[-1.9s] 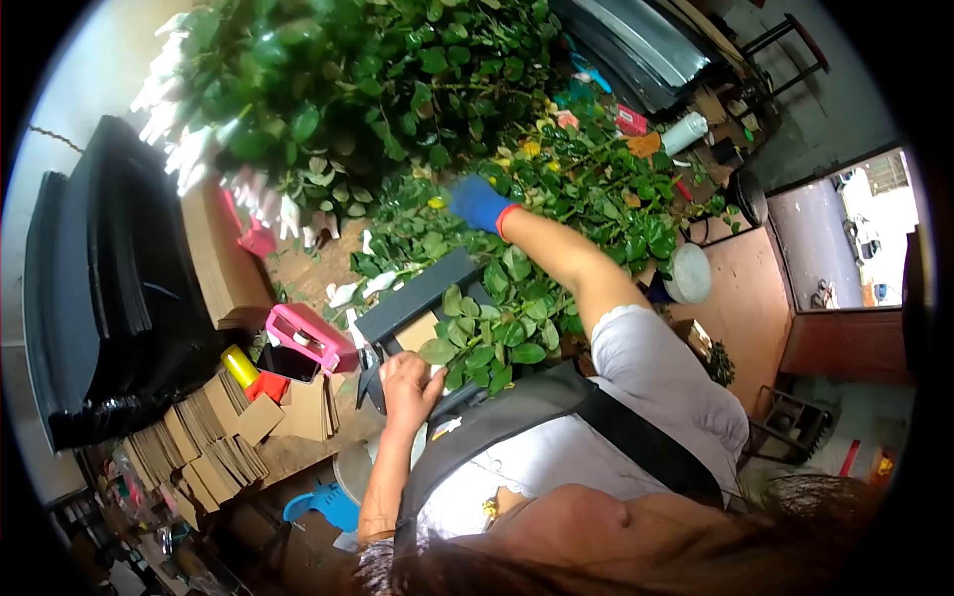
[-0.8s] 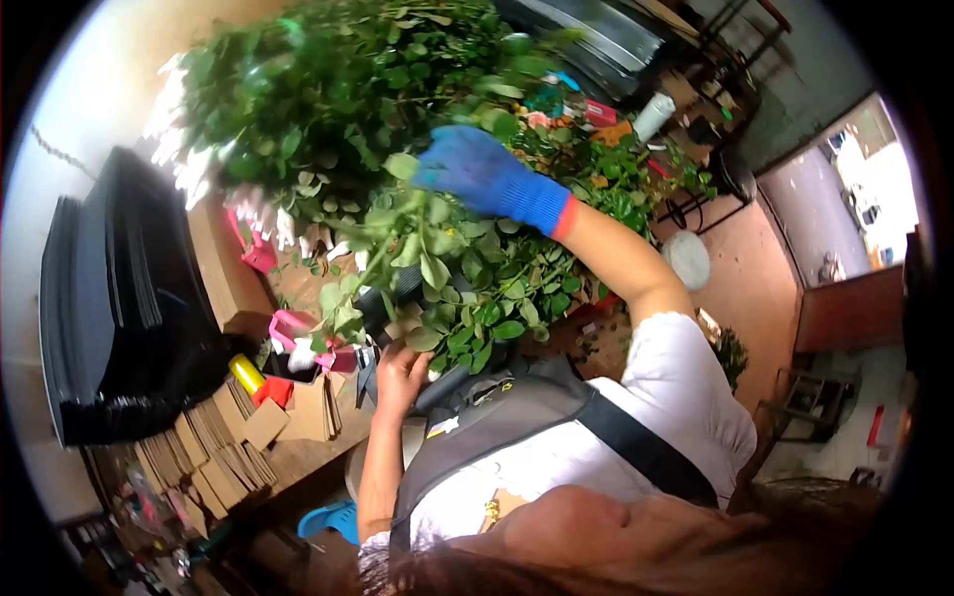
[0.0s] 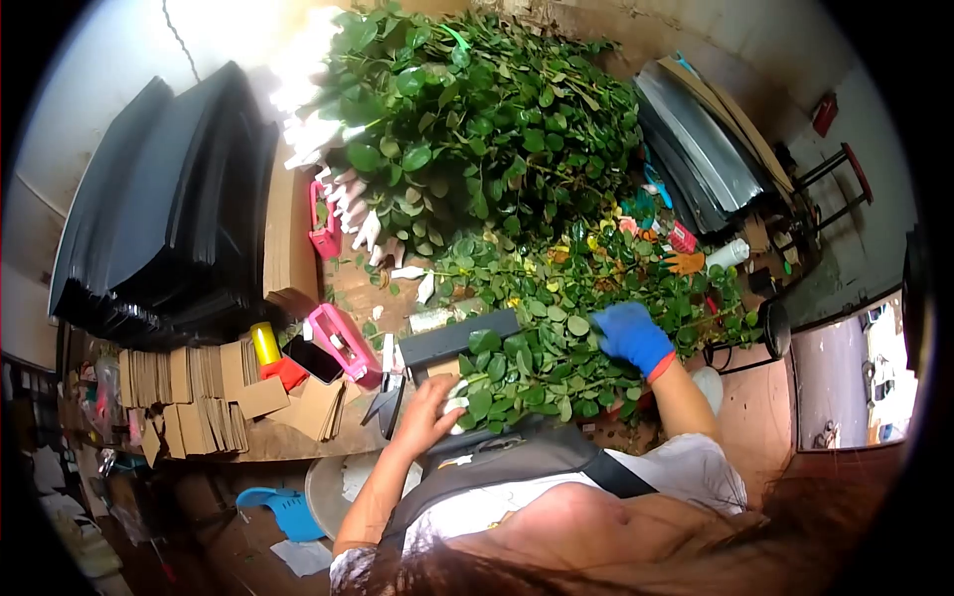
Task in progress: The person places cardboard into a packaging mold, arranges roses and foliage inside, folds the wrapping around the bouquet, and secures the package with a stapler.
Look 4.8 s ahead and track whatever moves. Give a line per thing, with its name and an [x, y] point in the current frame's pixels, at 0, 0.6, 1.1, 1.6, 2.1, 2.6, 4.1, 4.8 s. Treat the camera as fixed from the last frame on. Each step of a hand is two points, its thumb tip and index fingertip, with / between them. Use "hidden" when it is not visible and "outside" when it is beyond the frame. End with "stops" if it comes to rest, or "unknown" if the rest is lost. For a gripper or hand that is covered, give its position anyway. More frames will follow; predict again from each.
leafy rose stems with netted buds: [534, 362] [519, 388] stops
leafy rose stems with netted buds: hidden [416, 200] [446, 258] [454, 252] [496, 262] [528, 349] [526, 358] [504, 348]
white net bud sleeve: hidden [315, 217] [340, 278] [358, 285] [407, 288] [447, 370] [446, 380] [442, 363]
left hand: [461, 412]/[455, 379] [455, 394]/[457, 375] [454, 392]/[451, 388] [455, 393]/[450, 388] [454, 391]/[451, 387] [454, 390]/[434, 363] [452, 392]/[441, 362] [441, 376]/[433, 373]
right hand: [602, 338]/[595, 326] [482, 196]/[467, 183] [511, 234]/[495, 217] [529, 237]/[516, 223] [577, 252]/[550, 224] [603, 338]/[580, 316] [598, 352]/[585, 332] [472, 365]/[483, 355]

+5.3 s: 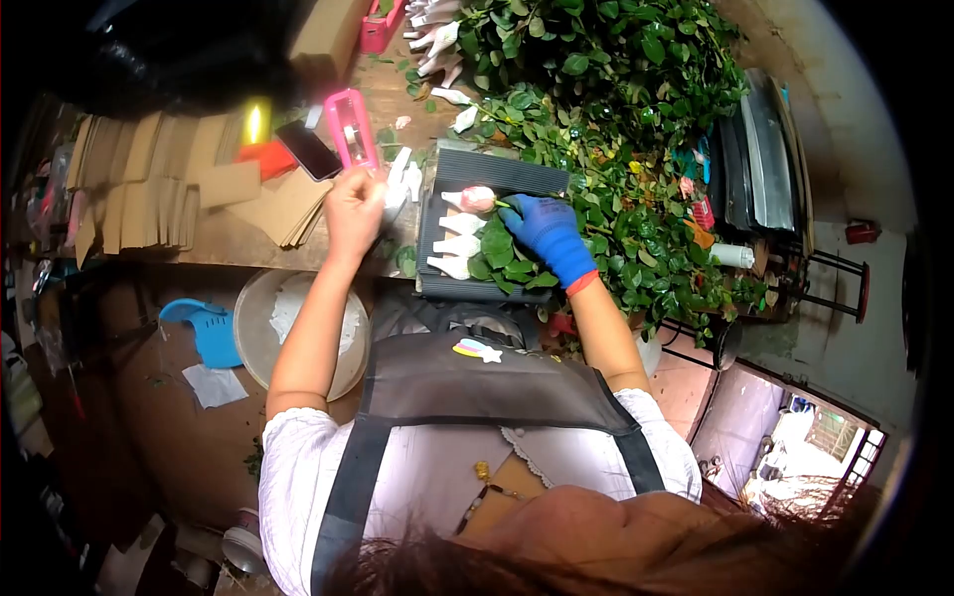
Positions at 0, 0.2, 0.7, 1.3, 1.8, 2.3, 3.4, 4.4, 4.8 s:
white net bud sleeve: [373, 179] [381, 201] [401, 254] [421, 265] [418, 260] [415, 255] [308, 296] hidden hidden
left hand: [384, 177]/[380, 190] [449, 204]/[439, 200] [411, 192]/[409, 203] [444, 219]/[436, 231] [455, 249]/[437, 249] [436, 269]/[418, 263] [320, 294]/[307, 295] [462, 261]/[446, 206] [462, 254]/[449, 214]
right hand: [500, 214]/[510, 208] [497, 217]/[508, 208] [496, 218]/[507, 205] [493, 228]/[507, 205] [486, 252]/[503, 201] [500, 261]/[499, 232] [488, 269]/[490, 266] [477, 259]/[485, 250] [480, 238]/[489, 227]

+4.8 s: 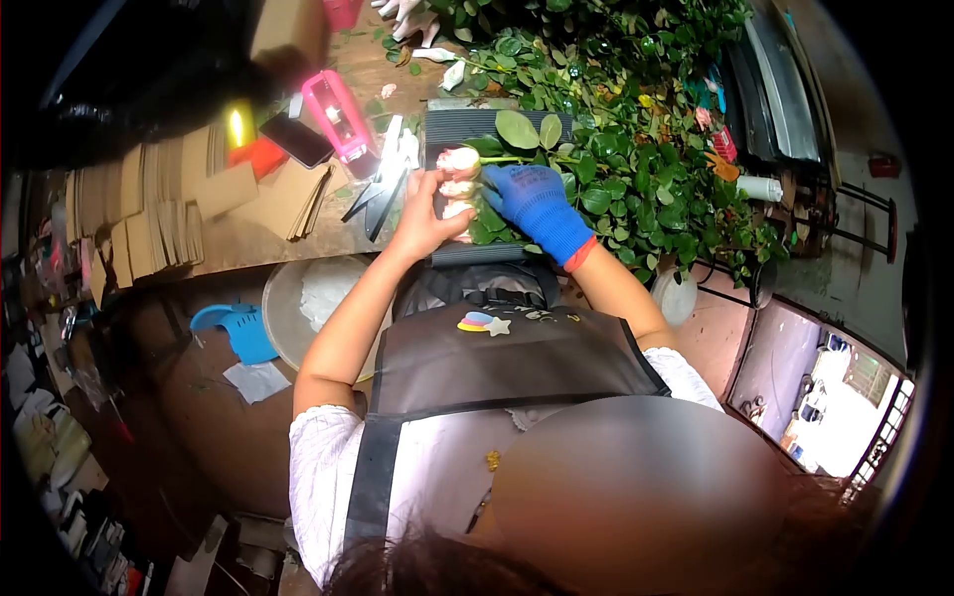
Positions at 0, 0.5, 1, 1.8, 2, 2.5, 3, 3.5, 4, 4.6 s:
leafy rose stems with netted buds: [529, 155] [538, 146] [542, 149] [555, 157] [546, 155] [538, 156] [490, 145] [532, 171] hidden hidden
brown cardboard piece: [291, 201] [291, 201] [291, 201] [291, 201] [291, 201] [291, 201] [291, 201] [282, 227] [438, 187] [471, 194]
left hand: [470, 216]/[449, 176] [471, 198]/[458, 185] [469, 179]/[455, 164] [469, 185]/[457, 170] [468, 185]/[456, 173] [471, 188]/[455, 173] [468, 187]/[460, 169] [479, 181]/[458, 164] [474, 190]/[465, 160] [443, 199]/[439, 177]
right hand: [487, 196]/[494, 183] [484, 180]/[496, 169] [486, 185]/[494, 176] [482, 170]/[490, 165] [477, 170]/[480, 164] [478, 168]/[476, 161] [425, 183]/[424, 171] [297, 220]/[290, 220] [448, 187]/[452, 185] [480, 190]/[503, 212]

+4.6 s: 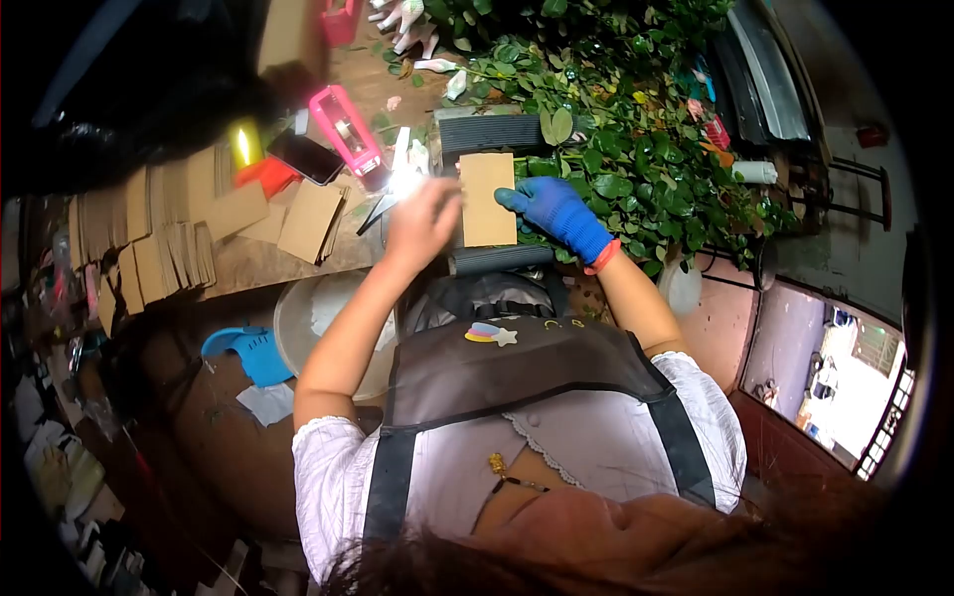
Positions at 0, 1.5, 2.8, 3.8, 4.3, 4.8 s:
brown cardboard piece: [487, 200] [486, 166] hidden hidden hidden hidden
black corrugated wrapping sheet: [492, 140] [509, 195] [506, 197] [500, 196] [495, 201] [492, 195]
metal plier stapler: [383, 203] [383, 203] [383, 203] [426, 208] [420, 210] [428, 223]
left hand: [463, 205]/[457, 183] [490, 229]/[509, 208] [495, 217]/[495, 207] [407, 250]/[408, 217] [404, 250]/[402, 228] [416, 259]/[412, 248]
right hand: [497, 195]/[518, 214] [515, 184]/[519, 168] [514, 196]/[501, 181] [510, 212]/[498, 181] [517, 213]/[497, 182] [523, 206]/[496, 177]

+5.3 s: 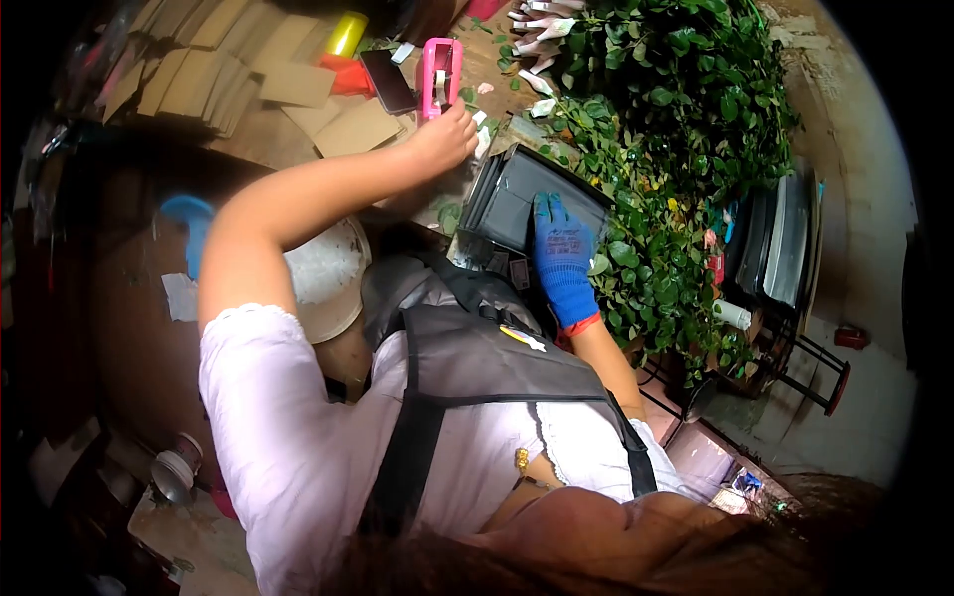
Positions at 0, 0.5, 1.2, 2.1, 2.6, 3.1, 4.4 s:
black corrugated wrapping sheet: [529, 206] [536, 209] [568, 210] [557, 216] [550, 216] [553, 217] [547, 212]
metal plier stapler: hidden hidden [593, 245] [590, 270] [579, 278] [596, 270] [456, 184]
left hand: [461, 145]/[462, 135] [482, 128]/[481, 124] [563, 255]/[594, 203] [565, 255]/[602, 208] [560, 249]/[596, 211] [562, 249]/[589, 224] [438, 212]/[449, 161]
right hand: [546, 229]/[545, 197] [545, 231]/[546, 201] [581, 277]/[601, 237] [577, 295]/[583, 271] [576, 310]/[590, 281] [594, 301]/[608, 282] [610, 264]/[633, 248]

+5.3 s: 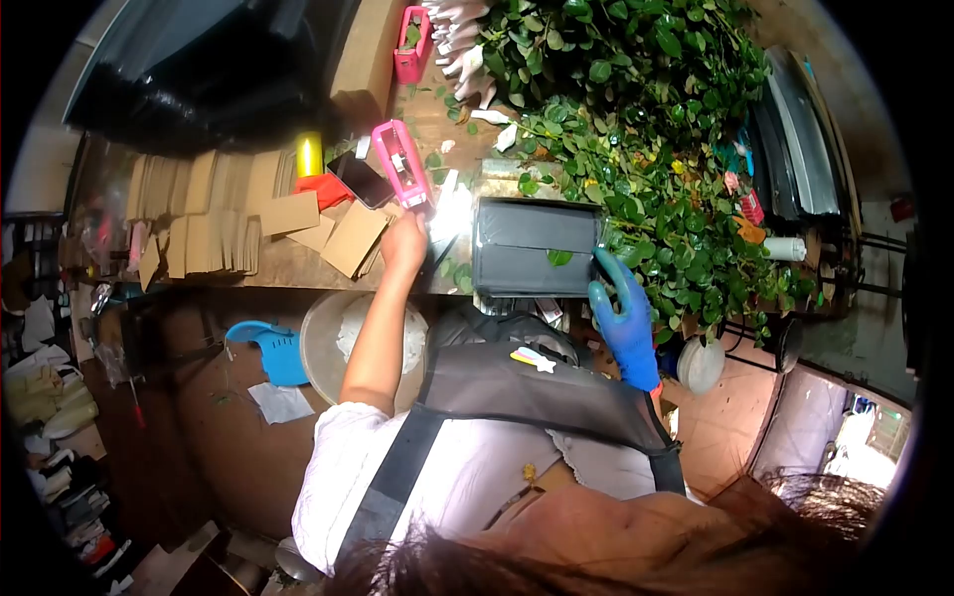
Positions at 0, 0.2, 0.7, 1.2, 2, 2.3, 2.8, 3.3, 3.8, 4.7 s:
left hand: [421, 215]/[413, 225] [435, 223]/[425, 230] [478, 275]/[455, 279] [401, 196]/[402, 199] [418, 179]/[420, 192] [412, 218]/[415, 230] [427, 208]/[432, 217] [486, 210]/[493, 200] [599, 206]/[616, 175] [430, 250]/[431, 249]
right hand: [594, 289]/[602, 254] [604, 284]/[612, 247] [592, 282]/[594, 245] [470, 277]/[456, 240] [434, 278]/[420, 239] [440, 233]/[435, 219] [445, 281]/[453, 288] [527, 315]/[513, 311] [595, 310]/[578, 309] [469, 287]/[460, 263]

